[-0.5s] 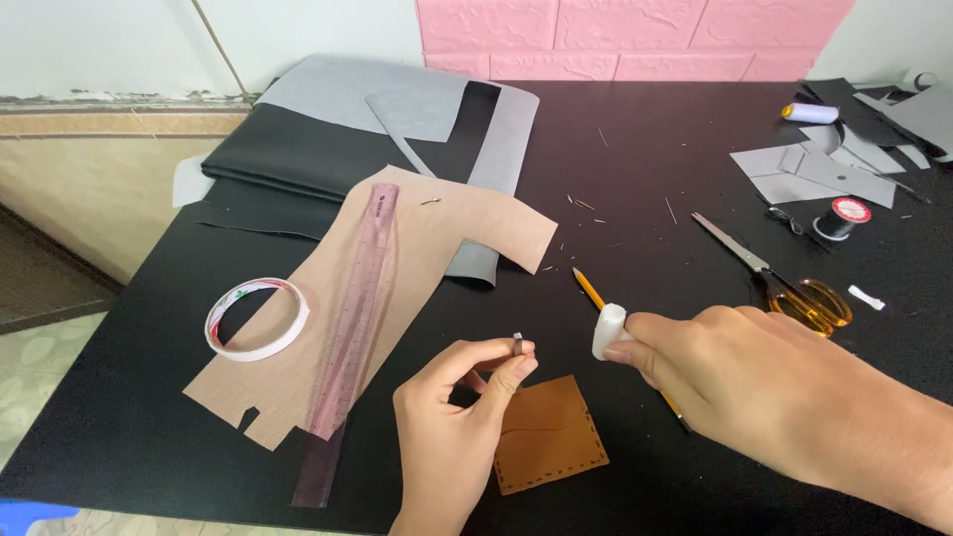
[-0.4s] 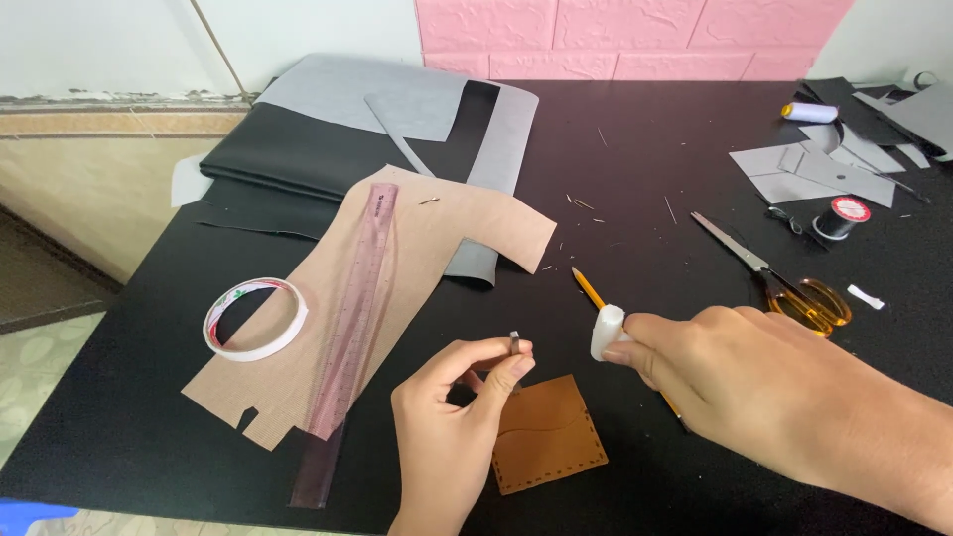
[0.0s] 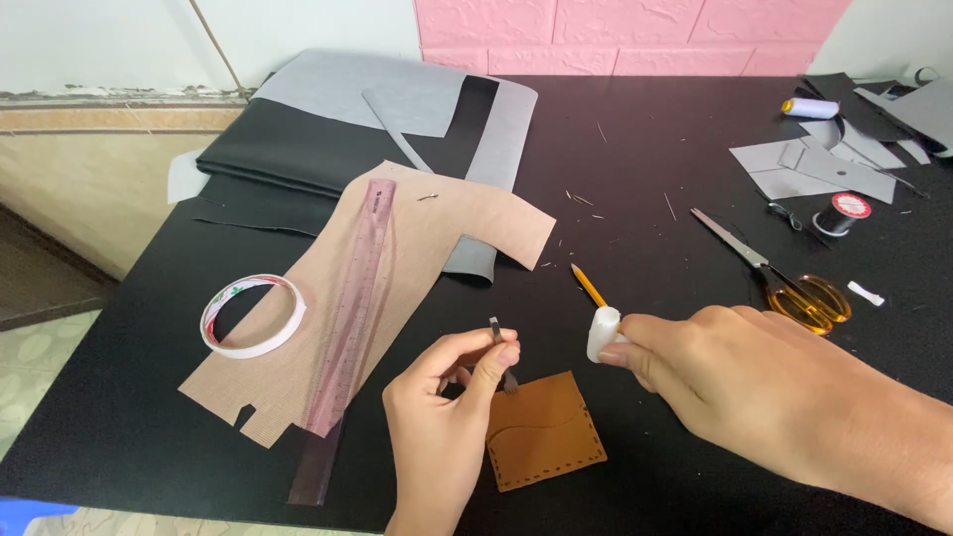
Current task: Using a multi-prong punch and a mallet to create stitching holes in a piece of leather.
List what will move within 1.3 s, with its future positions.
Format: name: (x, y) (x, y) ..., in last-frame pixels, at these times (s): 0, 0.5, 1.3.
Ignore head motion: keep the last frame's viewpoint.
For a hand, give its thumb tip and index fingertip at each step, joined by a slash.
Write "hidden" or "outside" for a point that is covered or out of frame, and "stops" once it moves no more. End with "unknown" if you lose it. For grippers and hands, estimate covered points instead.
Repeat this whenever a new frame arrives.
brown leather square: (542, 432) (540, 436) (531, 450)
left hand: (513, 347)/(513, 336) (527, 356)/(531, 345) (513, 369)/(528, 369)
right hand: (617, 360)/(657, 371) (613, 360)/(637, 376) (613, 366)/(645, 392)

